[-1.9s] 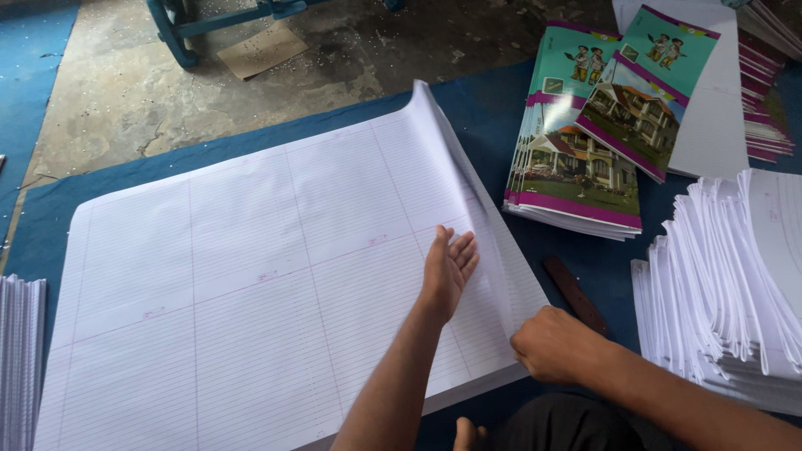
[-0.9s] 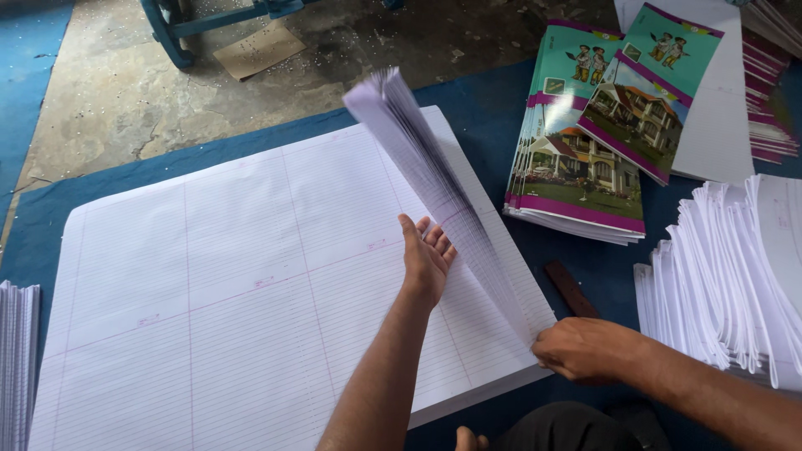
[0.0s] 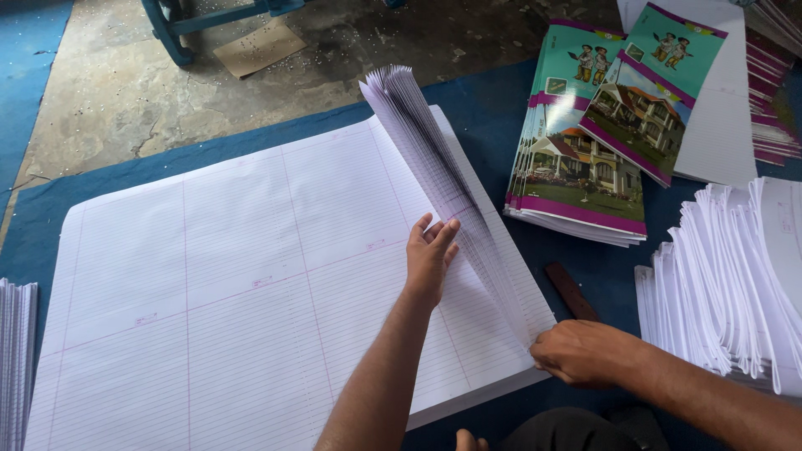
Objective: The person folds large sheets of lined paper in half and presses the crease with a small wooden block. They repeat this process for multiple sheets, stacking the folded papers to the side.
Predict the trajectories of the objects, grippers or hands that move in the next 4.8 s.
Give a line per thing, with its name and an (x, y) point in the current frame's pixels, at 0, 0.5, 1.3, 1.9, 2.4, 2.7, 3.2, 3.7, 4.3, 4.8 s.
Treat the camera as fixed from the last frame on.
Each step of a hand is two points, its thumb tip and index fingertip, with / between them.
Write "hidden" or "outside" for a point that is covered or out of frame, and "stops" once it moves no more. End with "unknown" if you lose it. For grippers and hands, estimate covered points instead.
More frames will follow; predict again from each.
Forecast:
left hand: (456, 222)/(429, 218) (460, 233)/(410, 204) (465, 227)/(457, 225) (463, 235)/(463, 227) (468, 232)/(468, 231) (469, 232)/(466, 229) (460, 233)/(465, 240) (456, 229)/(461, 240) (458, 232)/(461, 231) (468, 376)/(503, 397)
right hand: (540, 367)/(555, 370) (539, 368)/(554, 369) (537, 369)/(554, 369) (537, 369)/(554, 372) (536, 368)/(552, 369) (537, 369)/(555, 370) (535, 366)/(549, 366) (493, 295)/(508, 278) (527, 282)/(525, 242) (524, 270)/(516, 251)

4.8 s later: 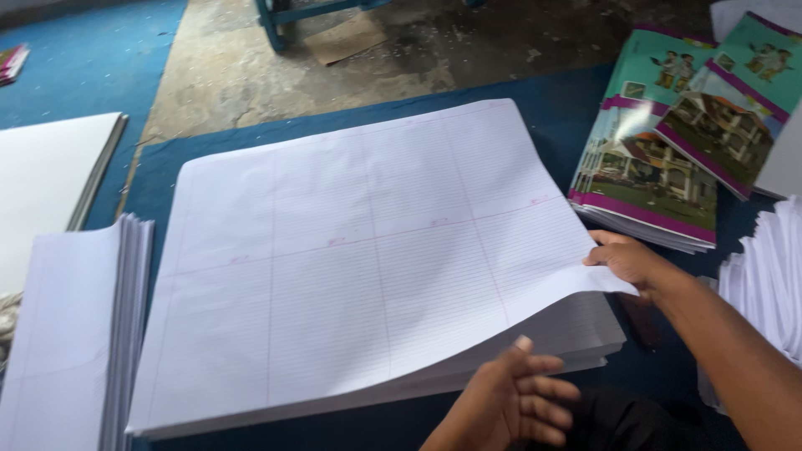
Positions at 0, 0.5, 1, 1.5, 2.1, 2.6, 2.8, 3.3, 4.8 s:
bunch of large lined paper sheets: (375, 238) (369, 237) (372, 235) (376, 237) (374, 236) (371, 234) (371, 235) (371, 236) (334, 245)
left hand: (525, 340)/(556, 368) (353, 352)/(356, 363) (172, 381)/(185, 382) (145, 361)/(150, 374) (162, 317)/(140, 312) (140, 312)/(142, 320) (141, 316)/(142, 321) (143, 317)/(144, 322) (308, 255)/(313, 262)
right hand: (585, 259)/(577, 242) (582, 259)/(575, 246) (582, 266)/(585, 259) (571, 242)/(582, 237) (563, 231)/(582, 220) (583, 236)/(593, 244) (585, 236)/(597, 243) (550, 226)/(561, 238) (299, 270)/(316, 276)

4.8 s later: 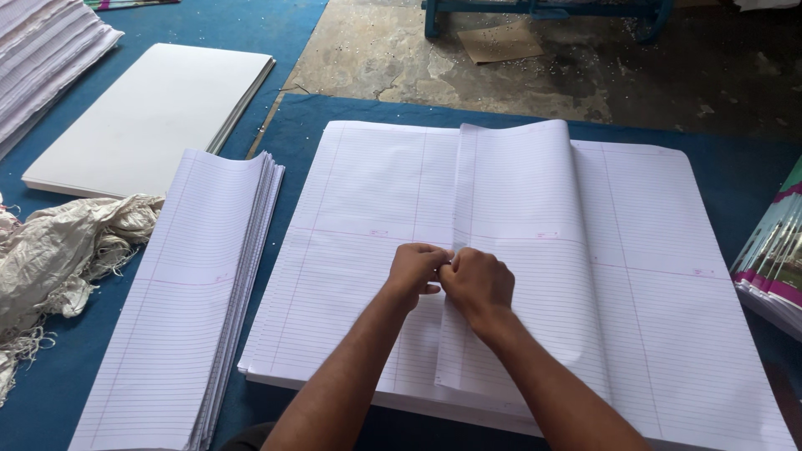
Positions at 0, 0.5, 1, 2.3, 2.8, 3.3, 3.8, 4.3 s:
bunch of large lined paper sheets: (482, 251) (466, 244) (420, 240) (404, 240) (402, 242) (402, 242) stops
left hand: (451, 252)/(449, 259) (398, 250)/(395, 254) (318, 242)/(313, 243) (297, 249)/(279, 239) (295, 250)/(280, 241) (302, 251)/(304, 248) (352, 256)/(368, 228) (391, 280)/(367, 246)
right hand: (444, 265)/(456, 276) (452, 272)/(461, 259) (469, 267)/(506, 224) (481, 251)/(503, 225) (479, 259)/(499, 228) (473, 263)/(497, 228) (499, 258)/(502, 238) (653, 293)/(654, 286)

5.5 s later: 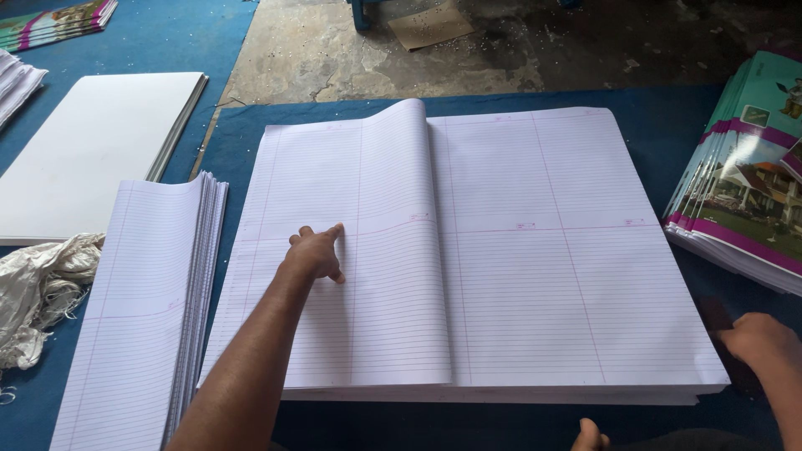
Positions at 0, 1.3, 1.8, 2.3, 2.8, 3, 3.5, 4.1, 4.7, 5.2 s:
flat dark wooden block: (727, 341) (452, 293) (472, 270) (454, 198) (448, 144) (450, 133) (449, 124) (456, 153) (453, 210) (455, 258)
left hand: (343, 282)/(339, 226) (345, 282)/(341, 224) (346, 281)/(342, 224) (343, 280)/(340, 222) (340, 279)/(339, 221) (341, 278)/(339, 220) (327, 273)/(341, 221) (321, 268)/(357, 234) (359, 309)/(356, 242) (363, 304)/(351, 254)
right hand: (715, 334)/(737, 343) (439, 302)/(420, 283) (463, 281)/(446, 256) (446, 206)/(435, 185) (438, 148)/(437, 126) (440, 136)/(440, 115) (439, 127)/(442, 106) (445, 160)/(442, 137) (441, 217)/(430, 196) (446, 262)/(431, 243)

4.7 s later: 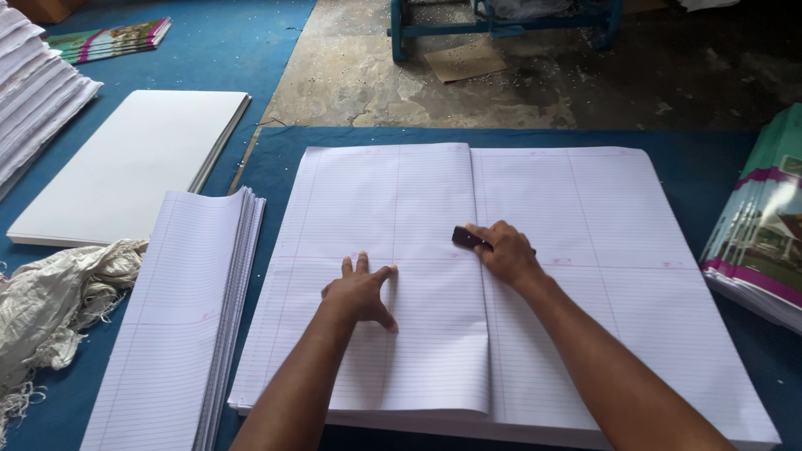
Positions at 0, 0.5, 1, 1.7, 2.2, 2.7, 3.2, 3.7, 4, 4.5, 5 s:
bunch of large lined paper sheets: (378, 263) (379, 265) (377, 262) (378, 260) (380, 261) (378, 259) (381, 259) (383, 261) (418, 260) (486, 267) (477, 265)
flat dark wooden block: (493, 244) (495, 293) (504, 347) (515, 394) (557, 331) (603, 321) (608, 326) stops
left hand: (393, 336)/(392, 267) (396, 331)/(386, 279) (392, 322)/(383, 292) (395, 323)/(383, 294) (398, 328)/(383, 294) (386, 316)/(375, 292) (298, 297)/(275, 286) (290, 291)/(276, 285) (318, 289)/(303, 283) (396, 296)/(382, 287) (389, 294)/(385, 292)
right hand: (476, 249)/(466, 227) (481, 294)/(466, 274) (489, 348)/(471, 327) (503, 399)/(477, 383) (549, 326)/(534, 304) (591, 306)/(588, 288) (496, 304)/(511, 282) (473, 286)/(479, 283) (504, 283)/(509, 277) (537, 277)/(553, 267) (499, 290)/(508, 262)

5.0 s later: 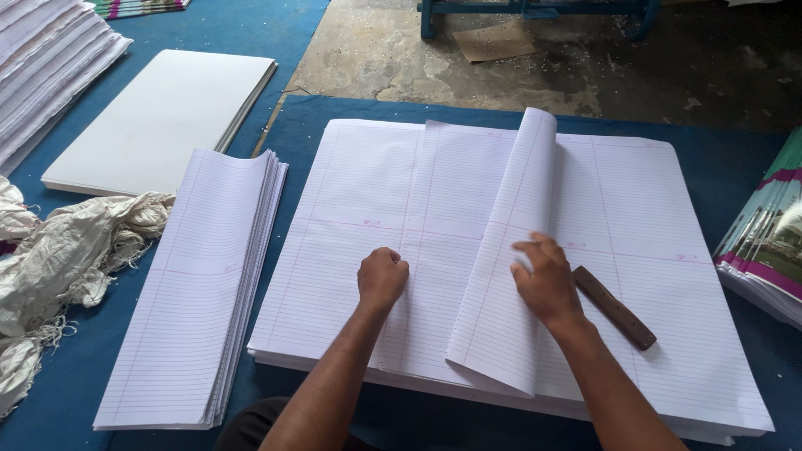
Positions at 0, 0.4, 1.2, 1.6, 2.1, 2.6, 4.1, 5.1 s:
bunch of large lined paper sheets: (489, 242) (486, 240) (460, 238) (457, 240) stops
left hand: (401, 264)/(397, 262) (412, 259)/(402, 265) (423, 277)/(399, 263) (412, 275)/(402, 263) (410, 271)/(401, 262) (407, 262)/(401, 260) (406, 262)/(414, 255) (435, 294)/(436, 242)
right hand: (508, 267)/(519, 242) (486, 273)/(522, 236) (475, 263)/(500, 223) (467, 264)/(493, 225) (466, 265)/(493, 227) (463, 269)/(490, 228) (478, 260)/(494, 229) (613, 320)/(617, 302)

